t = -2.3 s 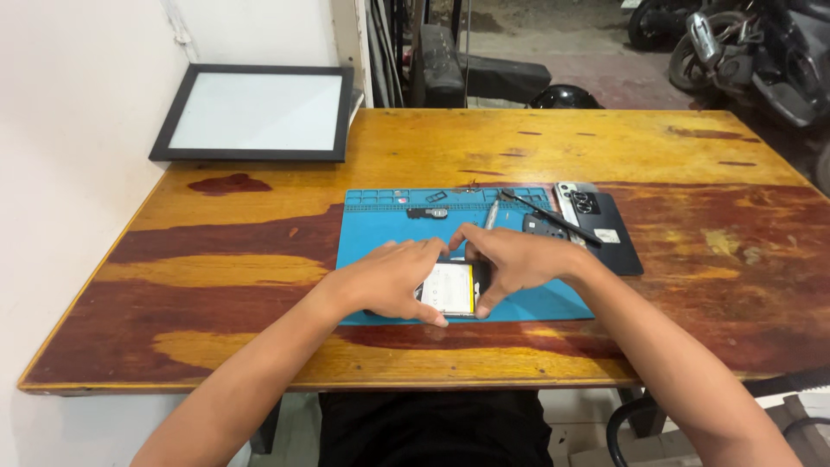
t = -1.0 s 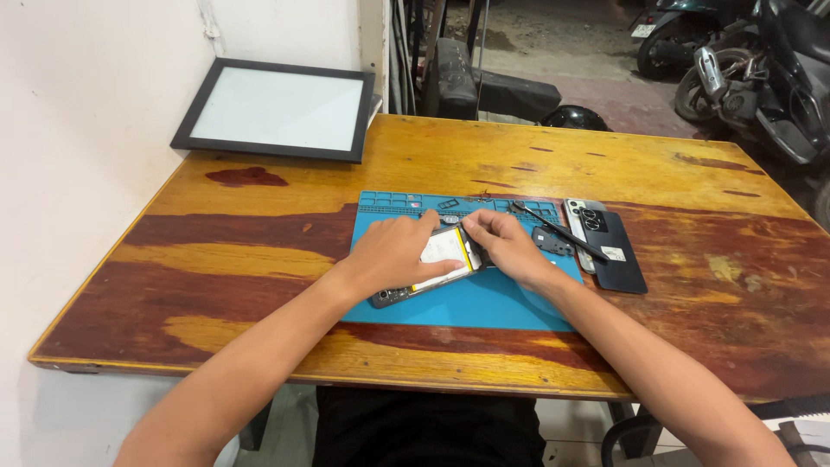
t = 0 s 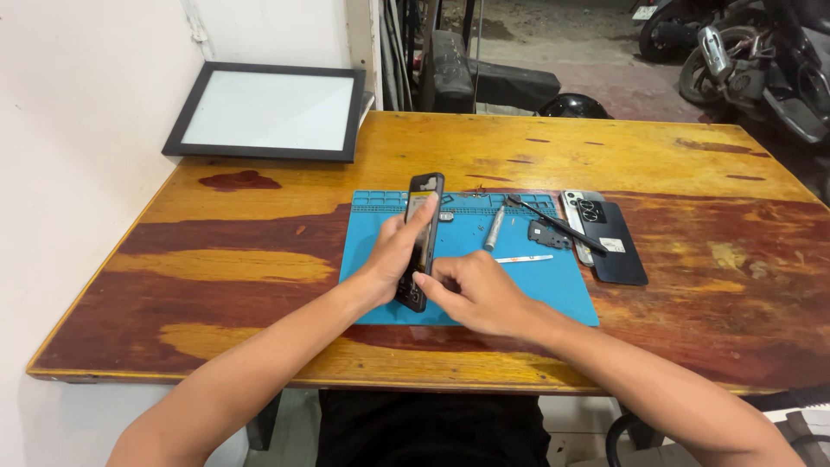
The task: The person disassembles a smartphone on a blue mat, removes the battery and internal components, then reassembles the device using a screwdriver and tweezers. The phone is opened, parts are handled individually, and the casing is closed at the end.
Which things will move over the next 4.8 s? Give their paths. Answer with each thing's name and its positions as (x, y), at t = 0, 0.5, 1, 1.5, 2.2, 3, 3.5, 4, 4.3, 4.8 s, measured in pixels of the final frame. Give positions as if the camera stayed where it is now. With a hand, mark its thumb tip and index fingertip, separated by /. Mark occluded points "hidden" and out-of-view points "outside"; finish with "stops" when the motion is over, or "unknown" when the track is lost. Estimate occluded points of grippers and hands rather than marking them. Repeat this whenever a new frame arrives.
opened smartphone with exposed battery: (420, 243) (421, 250) (440, 270) (439, 267) (426, 256) (426, 270) (421, 280) (427, 270) (435, 267) (445, 260)
left hand: (432, 202)/(435, 232) (433, 206)/(425, 238) (453, 232)/(456, 254) (463, 237)/(459, 245) (464, 272)/(437, 226) (463, 293)/(430, 248) (448, 271)/(432, 269) (395, 274)/(400, 252) (393, 257)/(399, 237) (409, 236)/(413, 225)
right hand: (419, 281)/(447, 299) (421, 284)/(444, 298) (458, 231)/(467, 258) (467, 227)/(471, 257) (462, 228)/(480, 247) (461, 251)/(462, 251) (465, 268)/(476, 266) (475, 277)/(490, 278) (488, 282)/(508, 282) (464, 286)/(499, 288)

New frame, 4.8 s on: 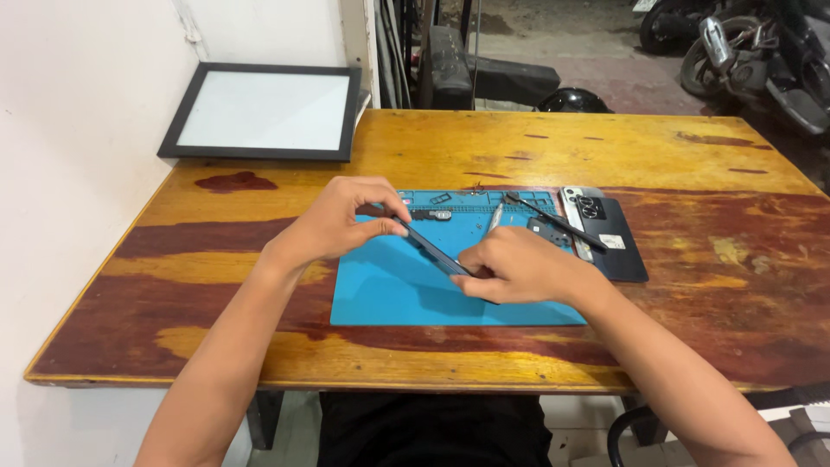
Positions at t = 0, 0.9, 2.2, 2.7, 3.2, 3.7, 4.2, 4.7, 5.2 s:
opened smartphone with exposed battery: (441, 257) (453, 258) (459, 247) (463, 193) (442, 187) (439, 182) (441, 181) (446, 190) (441, 189)
left hand: (404, 233)/(408, 222) (440, 247)/(440, 235) (414, 239)/(392, 244) (398, 184)/(407, 201) (384, 180)/(398, 199) (379, 177)/(395, 190) (383, 165)/(398, 185) (372, 170)/(395, 200) (367, 165)/(393, 197)
right hand: (461, 283)/(497, 283) (460, 266)/(488, 276) (509, 265)/(517, 266) (510, 187)/(514, 202) (491, 180)/(503, 219) (489, 181)/(510, 218) (498, 173)/(491, 218) (513, 162)/(484, 206) (505, 164)/(474, 199)

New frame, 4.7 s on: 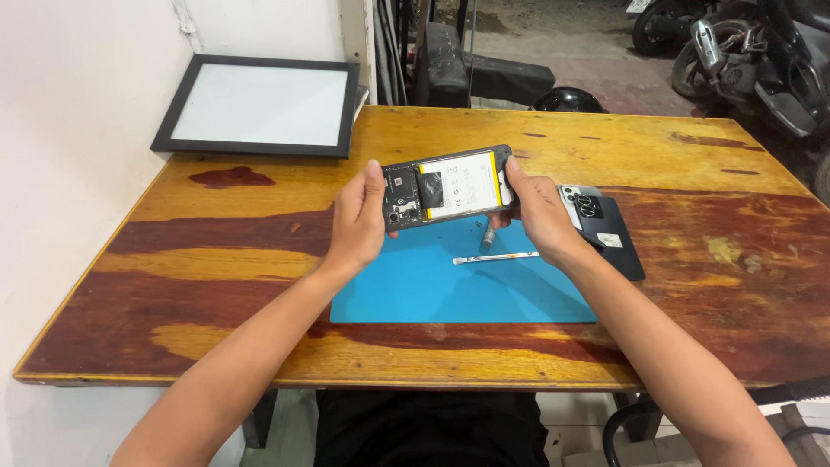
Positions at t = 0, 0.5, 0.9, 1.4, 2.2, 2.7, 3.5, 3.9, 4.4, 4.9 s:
opened smartphone with exposed battery: (447, 187) (443, 185) (442, 201) (438, 214) (407, 278) (417, 287) stops
silver precision screwdriver: (492, 227) (492, 227) (492, 227) (492, 227) (492, 227) (492, 227) (492, 219) (489, 225) (490, 195) (477, 200)
left hand: (375, 165)/(396, 196) (369, 160)/(395, 193) (390, 182)/(403, 209) (387, 171)/(392, 205) (399, 256)/(388, 237) (384, 320)/(394, 262) (432, 253)/(429, 236) (438, 238)/(434, 233) (420, 195)/(412, 202) (425, 201)/(422, 218)
right hand: (515, 160)/(485, 203) (507, 162)/(475, 196) (458, 235)/(474, 171) (463, 227)/(468, 215) (442, 300)/(424, 277) (440, 323)/(433, 296) (497, 249)/(477, 236) (496, 244)/(481, 233) (500, 182)/(505, 165) (477, 199)/(484, 177)

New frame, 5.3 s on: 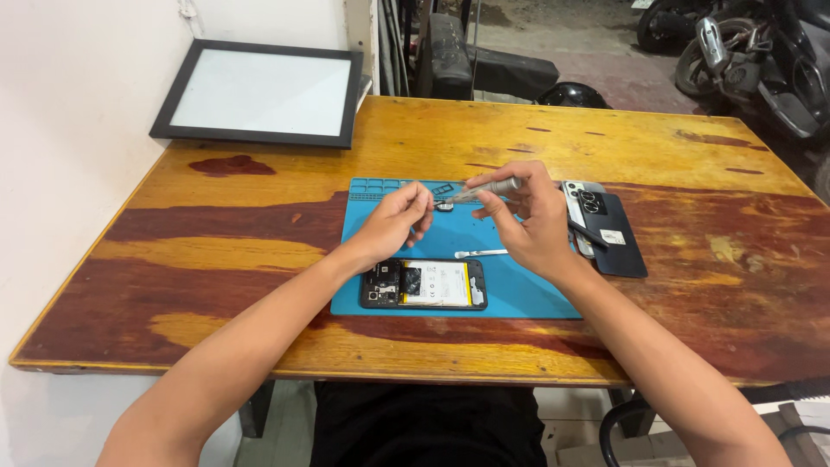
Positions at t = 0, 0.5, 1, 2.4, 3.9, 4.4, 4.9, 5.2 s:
left hand: (427, 192)/(429, 213) (431, 196)/(435, 216) (432, 197)/(434, 217) (455, 236)/(452, 239) (440, 210)/(433, 228) stops
right hand: (483, 193)/(496, 175) (482, 192)/(494, 175) (482, 191)/(495, 174) (497, 183)/(524, 154) (493, 191)/(522, 166) stops

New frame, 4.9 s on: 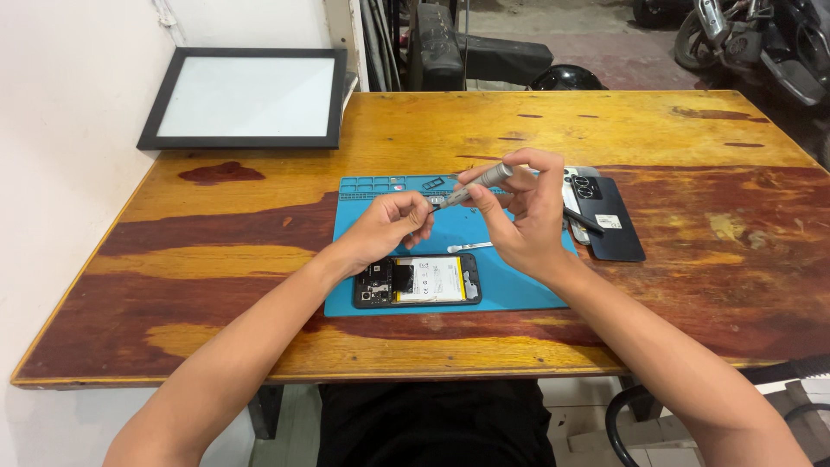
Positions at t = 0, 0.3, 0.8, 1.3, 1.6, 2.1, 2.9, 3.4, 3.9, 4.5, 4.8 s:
silver precision screwdriver: (475, 185) (474, 186) (472, 188) (467, 195) (459, 211) (459, 226) (471, 220) (475, 223) (471, 220) (474, 228) (477, 226)
left hand: (428, 206)/(424, 226) (429, 207)/(427, 229) (433, 209)/(428, 225) (439, 213)/(449, 232) (443, 222)/(454, 220) (457, 244)/(465, 257) (445, 269)/(446, 249) (445, 263)/(445, 254) (448, 222)/(452, 212) (464, 218)/(454, 215) (464, 213)/(450, 214)
right hand: (475, 189)/(506, 162) (475, 190)/(505, 163) (471, 191)/(500, 163) (464, 190)/(482, 160) (452, 206)/(456, 174) (446, 218)/(447, 193) (466, 213)/(482, 200) (474, 208)/(486, 199) (472, 217)/(484, 195) (461, 227)/(475, 218) (466, 227)/(479, 214)

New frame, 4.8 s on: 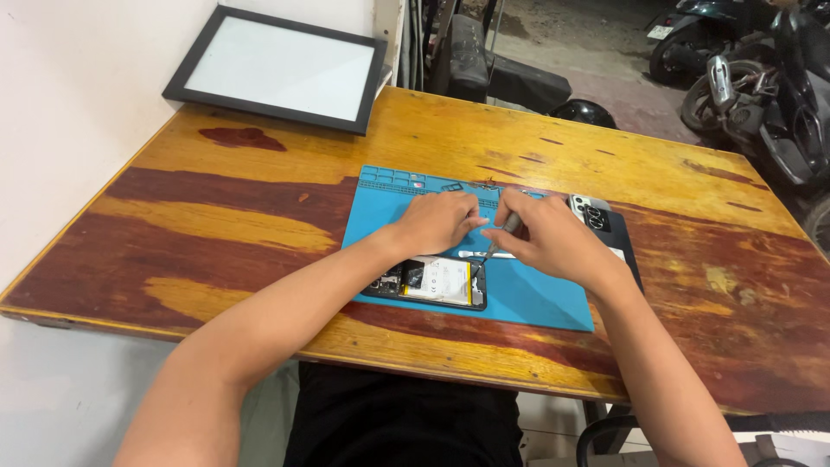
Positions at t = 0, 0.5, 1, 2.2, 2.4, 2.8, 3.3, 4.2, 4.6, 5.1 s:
silver precision screwdriver: (501, 236) (498, 234) (503, 239) (520, 201) (519, 200) (518, 200) (520, 206) (500, 234) stops
left hand: (484, 222)/(468, 219) (478, 207)/(468, 208) (470, 190)/(470, 203) (479, 199)/(475, 217) (480, 198)/(476, 216) (480, 198)/(477, 217) (483, 193)/(479, 224) (491, 217)/(472, 261) (488, 217)/(473, 260) (465, 185)/(457, 223)
right hand: (490, 235)/(504, 225) (479, 249)/(488, 220) (484, 233)/(512, 233) (506, 186)/(527, 197) (505, 186)/(526, 197) (503, 188)/(527, 199) (508, 190)/(529, 203) (489, 224)/(508, 226) (487, 225)/(506, 225) (485, 210)/(491, 225)

